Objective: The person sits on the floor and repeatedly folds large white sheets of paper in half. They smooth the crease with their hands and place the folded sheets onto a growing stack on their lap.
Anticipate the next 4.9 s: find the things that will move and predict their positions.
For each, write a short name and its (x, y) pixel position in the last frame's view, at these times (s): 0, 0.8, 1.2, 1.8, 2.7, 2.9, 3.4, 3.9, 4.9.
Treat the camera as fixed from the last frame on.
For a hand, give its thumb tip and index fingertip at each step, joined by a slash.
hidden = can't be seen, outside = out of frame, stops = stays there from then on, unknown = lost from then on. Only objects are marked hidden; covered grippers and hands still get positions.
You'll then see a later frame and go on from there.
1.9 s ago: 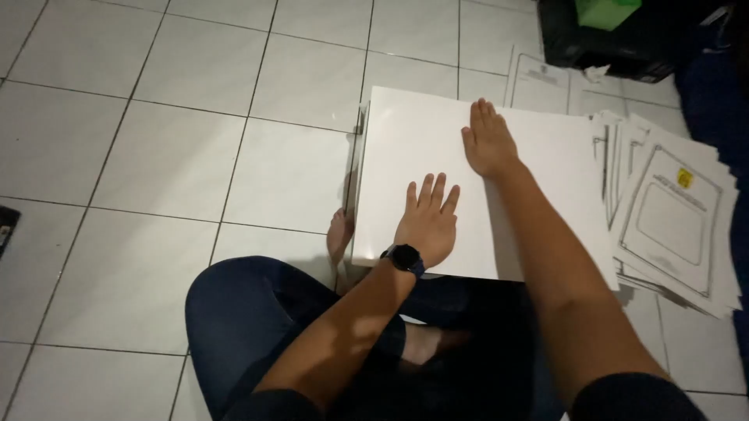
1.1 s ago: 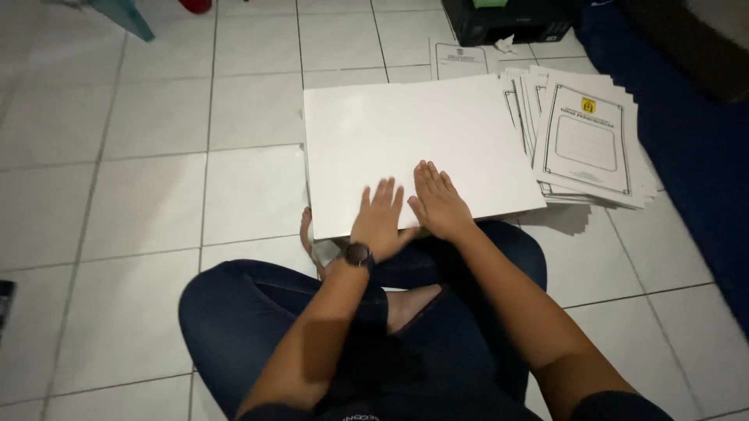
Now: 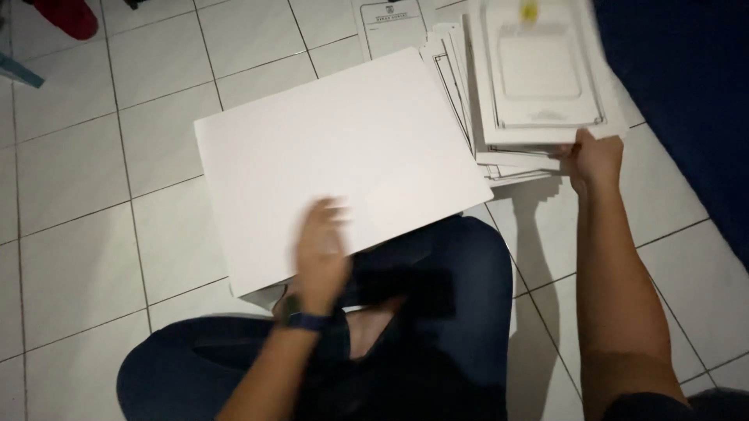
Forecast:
stack of large white sheets: (337, 167) (324, 161) (216, 160) (205, 199) (268, 265) (273, 261) (263, 265) stops
white printed folder sheet: (543, 61) (530, 88) stops
white printed folder sheet: (337, 167) (309, 171) (196, 174) (180, 221) (247, 293) (251, 289) (251, 273) (252, 273) (232, 291)
left hand: (331, 228)/(333, 204) (246, 235)/(230, 236) (144, 248)/(131, 253) (120, 300)/(106, 299) (159, 361)/(113, 359) (169, 360)/(117, 354) (277, 342)/(274, 314) (274, 351)/(272, 319) (33, 399)/(7, 372)
right hand: (575, 134)/(575, 134) (437, 191)/(444, 194) (319, 176)/(332, 175) (306, 218)/(321, 210) (375, 350)/(396, 278) (367, 355)/(399, 285) (374, 324)/(411, 289) (354, 313)/(362, 305) (277, 362)/(272, 342)

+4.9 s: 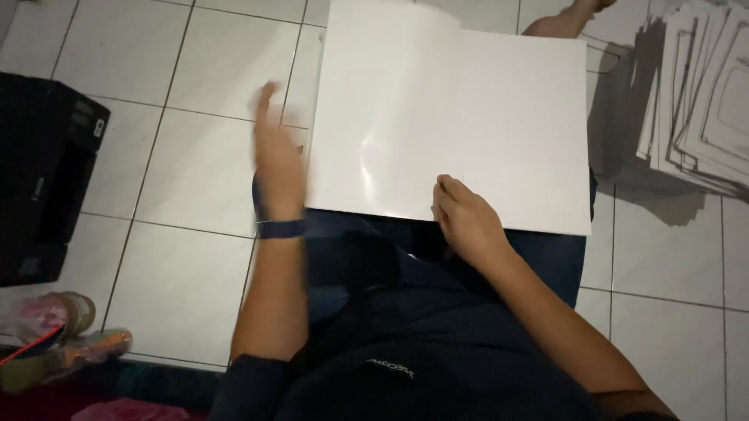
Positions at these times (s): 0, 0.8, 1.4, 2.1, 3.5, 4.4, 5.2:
white printed folder sheet: (445, 126) (449, 122) (446, 119) (446, 129) outside stops
left hand: (282, 116)/(264, 84) (423, 151)/(425, 122) (421, 152)/(422, 122) (446, 225)/(439, 166) (472, 203)/(476, 159) (442, 173)/(448, 138) (460, 174)/(450, 158)
right hand: (438, 209)/(437, 191) (428, 180)/(443, 147) (429, 109)/(443, 81) (490, 185)/(495, 155) outside (635, 184)/(615, 153) (561, 196)/(550, 153)

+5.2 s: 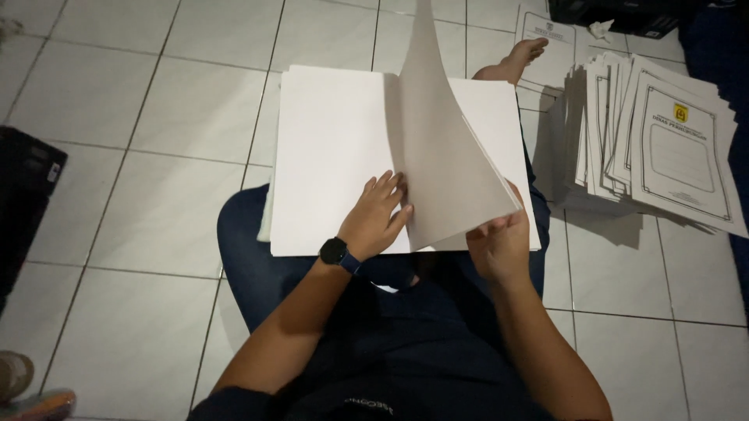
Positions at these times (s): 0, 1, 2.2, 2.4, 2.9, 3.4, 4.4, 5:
white printed folder sheet: (404, 160) (397, 162) (402, 161) (403, 162) (403, 164) (411, 162) (426, 91) outside
left hand: (413, 208)/(405, 192) (265, 158)/(310, 137) (382, 199)/(378, 171) (378, 199)/(375, 170) (376, 199)/(368, 171) (380, 199)/(372, 167) (447, 249)/(435, 221) (442, 241)/(443, 194)
right hand: (500, 224)/(490, 186) (399, 232)/(393, 202) (381, 158)/(388, 130) (375, 110)/(383, 87) (374, 117)/(382, 95) (394, 221)/(401, 184) (521, 264)/(497, 231) (747, 213)/outside

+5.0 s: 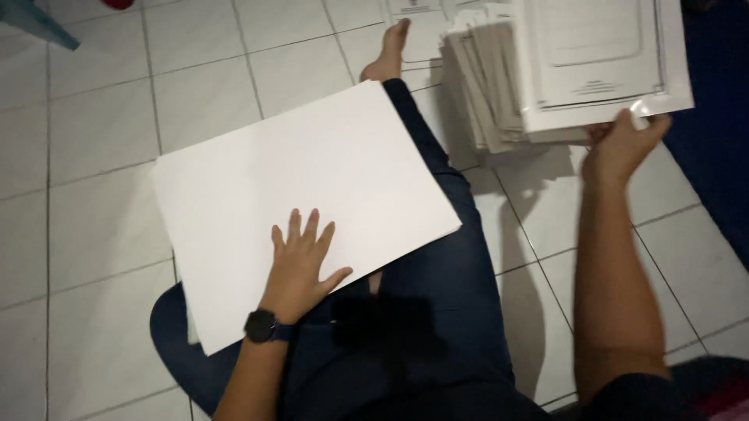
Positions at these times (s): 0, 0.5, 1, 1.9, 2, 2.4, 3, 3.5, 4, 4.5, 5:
white printed folder sheet: (599, 33) (571, 70) stops
white printed folder sheet: (302, 210) (302, 210) (288, 208) (294, 207) (294, 204) (296, 202) (298, 198) (306, 200) (309, 205) (304, 208) (471, 85)
left hand: (352, 269)/(334, 224) (341, 263)/(317, 225) (307, 258)/(306, 227) (269, 246)/(255, 218) (272, 247)/(260, 220) (267, 245)/(255, 220) (267, 247)/(255, 220) (274, 246)/(260, 219) (318, 316)/(296, 255) (243, 304)/(247, 278) (386, 231)/(399, 203)
right hand: (623, 119)/(640, 116) (467, 188)/(476, 180) (428, 182)/(385, 190) (309, 268)/(303, 243) (305, 260)/(300, 233) (279, 233)/(286, 199) (260, 198)/(268, 168) (274, 208)/(275, 176) (326, 235)/(323, 203) (387, 275)/(372, 292) (547, 145)/(527, 152)

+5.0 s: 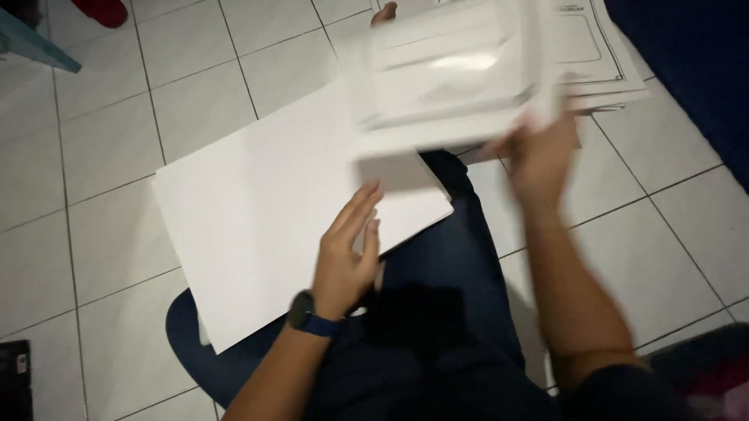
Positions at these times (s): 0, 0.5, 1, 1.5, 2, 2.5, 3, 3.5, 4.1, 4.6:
white printed folder sheet: (451, 64) (543, 42) stops
white printed folder sheet: (300, 208) (300, 208) (292, 205) (286, 205) (279, 208) (289, 199) (300, 191) (309, 187) (306, 206) (347, 140)
left hand: (367, 223)/(377, 194) (353, 250)/(330, 213) (329, 243)/(318, 217) (305, 244)/(296, 214) (65, 352)/(37, 315) (284, 254)/(268, 226) (278, 252)/(265, 226) (278, 249)/(267, 224) (273, 320)/(274, 276) (408, 262)/(402, 233)
right hand: (528, 119)/(511, 128) (604, 82)/(647, 70) (414, 203)/(436, 185) (369, 204)/(359, 195) (307, 283)/(306, 262) (287, 238)/(279, 207) (265, 204)/(261, 172) (279, 207)/(274, 175) (373, 221)/(370, 230) (432, 201)/(432, 182)

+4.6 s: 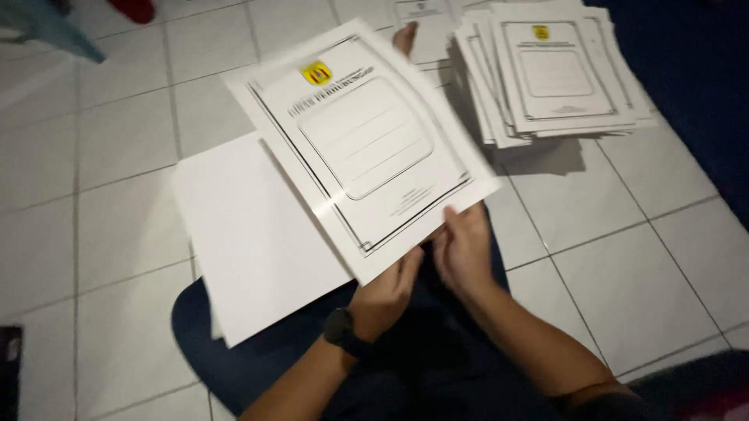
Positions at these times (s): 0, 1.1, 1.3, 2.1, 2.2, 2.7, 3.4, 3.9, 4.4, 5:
white printed folder sheet: (363, 146) (565, 70) stops
white printed folder sheet: (298, 228) (298, 228) (263, 219) (166, 264) (179, 253) (168, 251) (182, 229) (223, 227) (281, 205) (436, 141)
left hand: (419, 266)/(414, 237) (339, 242)/(326, 220) (330, 243)/(322, 222) (109, 305)/(130, 265) (186, 276)/(169, 245) (283, 248)/(269, 222) (279, 245)/(266, 220) (339, 290)/(305, 241) (269, 311)/(259, 311) (399, 252)/(411, 266)
right hand: (447, 207)/(448, 189) (443, 206)/(455, 189) (433, 209)/(451, 187) (303, 276)/(307, 241) (308, 268)/(310, 239) (276, 212)/(282, 182) (272, 183)/(274, 153) (353, 200)/(365, 170) (397, 203)/(385, 200) (488, 214)/(499, 197)

